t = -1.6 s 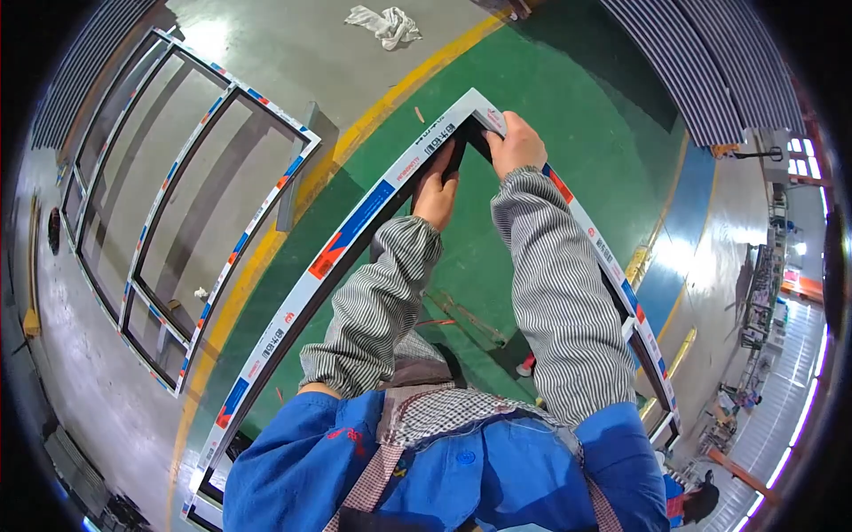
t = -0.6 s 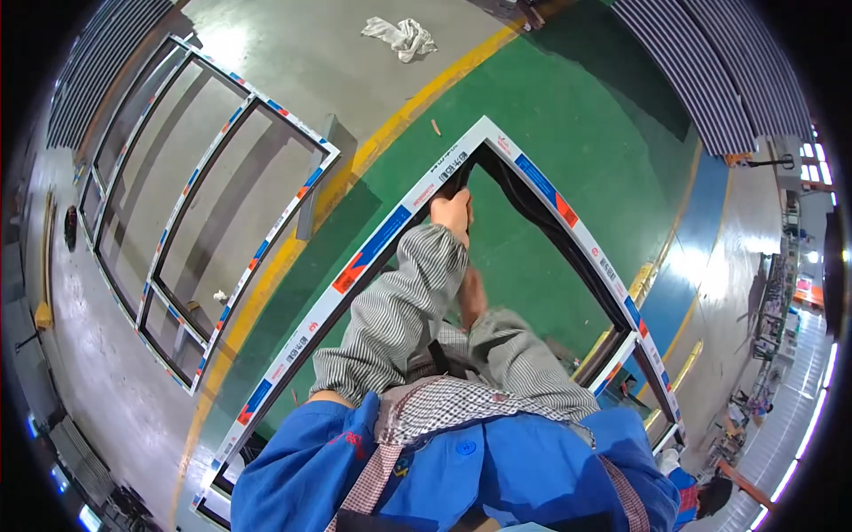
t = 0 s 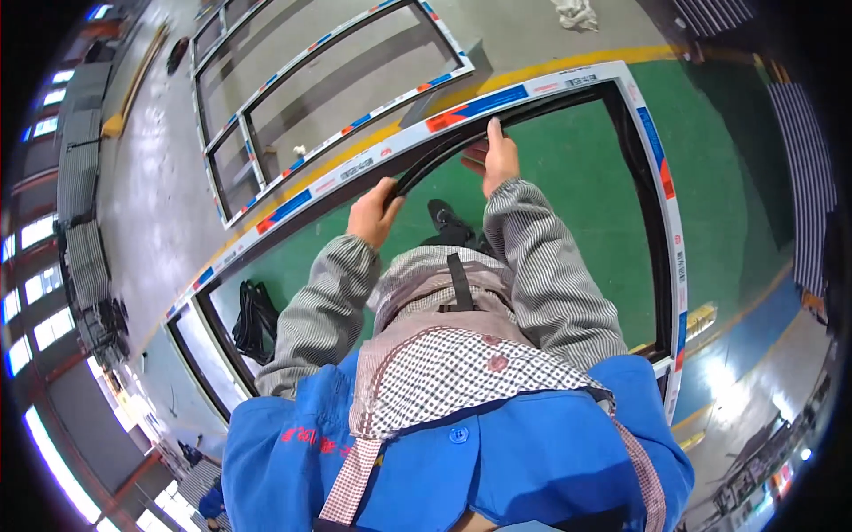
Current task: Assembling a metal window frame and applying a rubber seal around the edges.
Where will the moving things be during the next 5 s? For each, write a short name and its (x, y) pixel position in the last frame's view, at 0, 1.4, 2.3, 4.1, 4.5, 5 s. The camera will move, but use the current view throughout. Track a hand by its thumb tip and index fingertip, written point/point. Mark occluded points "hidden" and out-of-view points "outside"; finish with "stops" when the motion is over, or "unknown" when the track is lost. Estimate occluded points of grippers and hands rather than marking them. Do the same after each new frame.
black rubber seal strip: (437, 154) (468, 131) (356, 250) (225, 284) (232, 270) (236, 266)
left hand: (402, 200)/(395, 187) (453, 134)/(451, 96) (466, 150)/(455, 124) (229, 326)/(231, 323) (234, 289)/(232, 288) (235, 262)/(242, 260)
right hand: (499, 122)/(476, 132) (482, 129)/(464, 95) (516, 112)/(505, 76) (248, 276)/(240, 270) (244, 264)/(245, 255) (239, 274)/(239, 262)

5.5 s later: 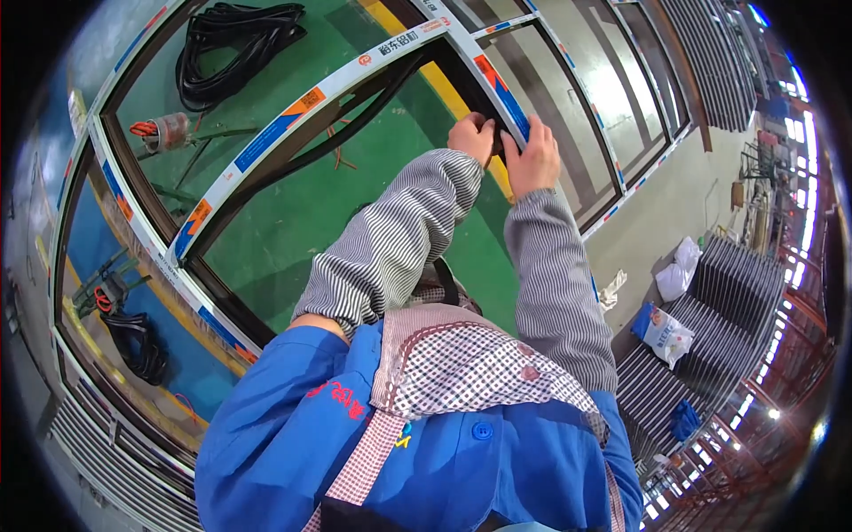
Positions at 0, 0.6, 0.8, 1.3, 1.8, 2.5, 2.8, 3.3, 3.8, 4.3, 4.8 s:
black rubber seal strip: (495, 136) (474, 116) (473, 106) (459, 90) (458, 88) (459, 84) (458, 84) (402, 106) (348, 140) (354, 119) (367, 111)
left hand: (490, 121)/(486, 124) (477, 118)/(485, 120) (475, 113)/(480, 115) (456, 85)/(460, 98) (457, 85)/(459, 96) (460, 82)/(465, 91) (454, 86)/(460, 93) (391, 98)/(400, 99) (398, 68)/(417, 76) (420, 67)/(436, 67) (413, 70)/(426, 72)
right hand: (509, 135)/(536, 117) (486, 112)/(509, 97) (487, 107)/(510, 95) (484, 104)/(507, 94) (478, 105)/(505, 94) (477, 94)/(500, 86) (472, 89)/(494, 82) (465, 74)/(487, 69) (472, 64)/(491, 57) (474, 52)/(492, 40) (473, 57)/(488, 41)

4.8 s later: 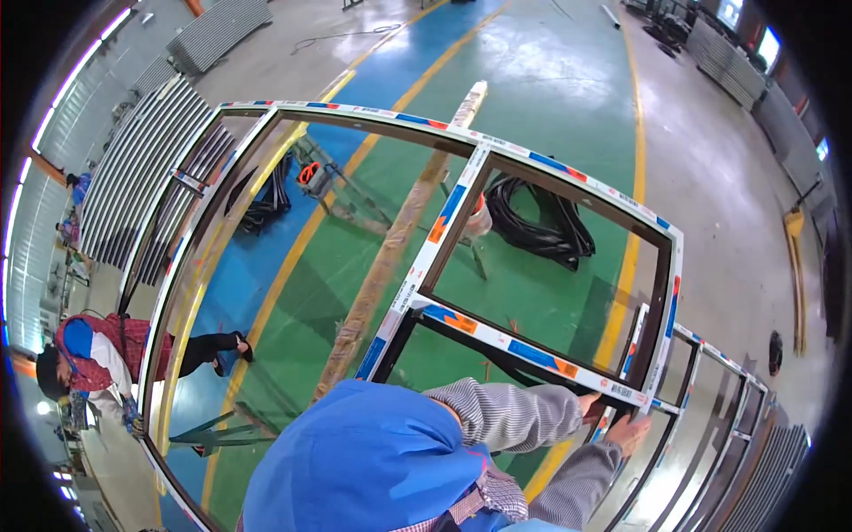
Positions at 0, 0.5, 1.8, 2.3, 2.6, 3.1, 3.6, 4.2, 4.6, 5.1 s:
black rubber seal strip: (559, 384) (552, 374) (562, 362) (560, 361) (563, 366) (585, 374) (601, 401) (343, 445) stops
left hand: (602, 397)/(604, 405) (589, 381)/(591, 386) (563, 374)/(582, 350) (566, 371)/(580, 350) (566, 377)/(594, 353) (583, 369)/(600, 354) (602, 370)/(601, 367) (315, 491)/(294, 482) (251, 524)/(243, 515) (295, 500)/(295, 498)
right hand: (629, 424)/(645, 423) (629, 405)/(634, 408) (582, 376)/(578, 378) (585, 378)/(583, 382) (584, 380)/(582, 385) (598, 379)/(609, 359) (616, 373)/(630, 359) (620, 370)/(639, 350) (558, 473)/(573, 458) outside

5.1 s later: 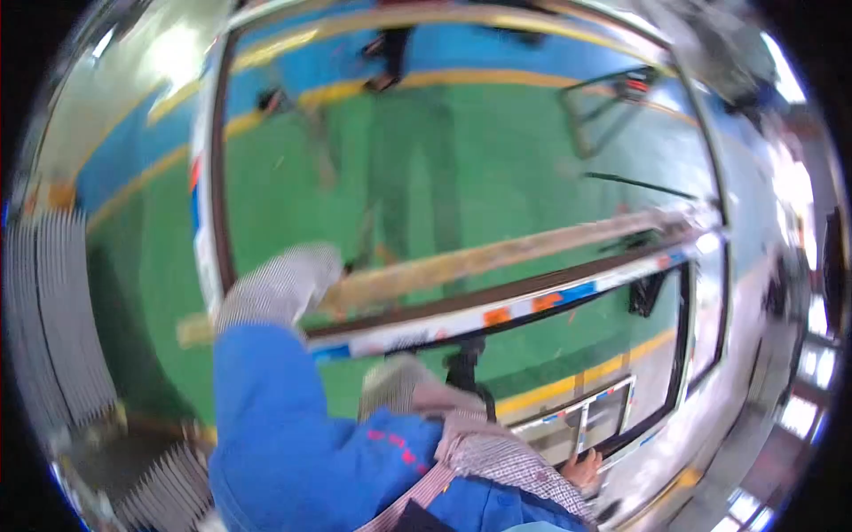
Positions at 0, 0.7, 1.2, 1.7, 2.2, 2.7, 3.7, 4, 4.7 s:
red-handled seal roller: hidden hidden (342, 244) (623, 380) (621, 317) (638, 305) (671, 293) (661, 305) (678, 296)
left hand: (347, 273)/(341, 271) (351, 273)/(341, 260) (354, 242)/(340, 233) (590, 346)/(614, 324) (626, 251)/(641, 227) (627, 253)/(633, 234) (628, 257)/(634, 235) (647, 245)/(651, 224) (652, 240)/(651, 231)
right hand: (572, 454)/(592, 448) (534, 433)/(546, 430) (529, 397)/(535, 391) (602, 355)/(594, 348) (584, 277)/(573, 275) (604, 270)/(589, 265) (638, 253)/(632, 250) (628, 271)/(618, 265) (648, 256)/(639, 256)

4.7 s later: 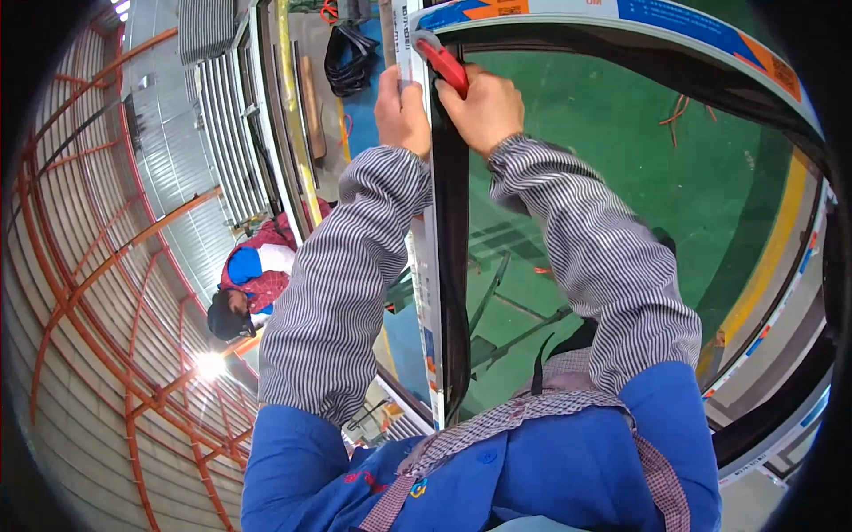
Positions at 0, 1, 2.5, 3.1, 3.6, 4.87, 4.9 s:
red-handled seal roller: (450, 70) (471, 134) (492, 225) (464, 332) (467, 304) (470, 237) (467, 202)
left hand: (410, 84)/(407, 69) (427, 76)/(397, 79) (450, 281)/(422, 259) (443, 277)/(417, 262) (447, 289)/(420, 277) (438, 319)/(420, 296) (440, 320)/(422, 295)
right hand: (441, 85)/(461, 87) (461, 130)/(468, 134) (469, 193)/(479, 209) (458, 309)/(461, 297) (462, 308)/(467, 302) (460, 257)/(477, 254) (461, 220)/(481, 222)

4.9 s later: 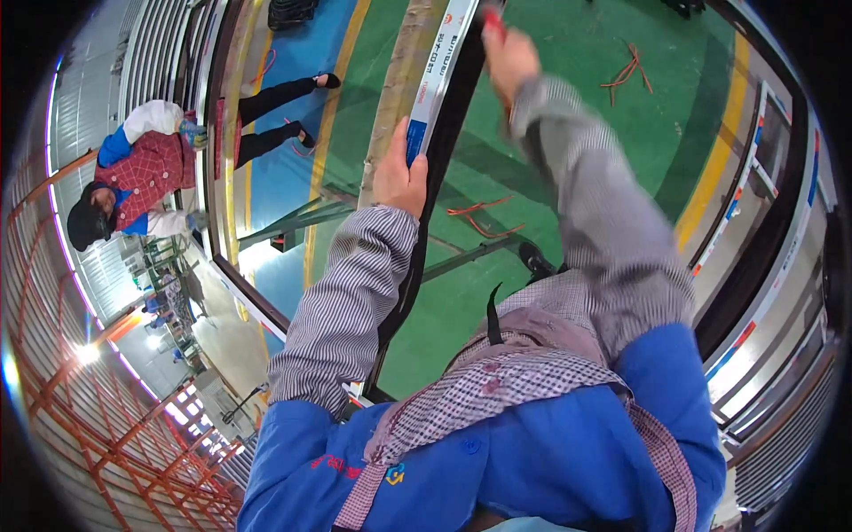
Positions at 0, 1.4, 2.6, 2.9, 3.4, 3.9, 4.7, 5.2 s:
black rubber seal strip: (437, 166) (411, 239) (381, 268) stops
red-handled seal roller: (495, 27) (430, 221) (440, 256) (424, 256) (425, 221) (416, 240) (393, 260) (392, 256)
left hand: (420, 155)/(403, 117) (400, 260)/(371, 237) (403, 239)/(367, 218) (402, 238)/(371, 214) (404, 211)/(380, 196) (400, 230)/(378, 214) (352, 261)/(357, 242) (348, 257)/(352, 239)
right hand: (485, 38)/(492, 60) (412, 231)/(422, 225) (433, 259)/(433, 264) (421, 260)/(423, 262) (419, 230)/(421, 233) (415, 251)/(415, 248) (387, 265)/(391, 269) (382, 262)/(389, 266)

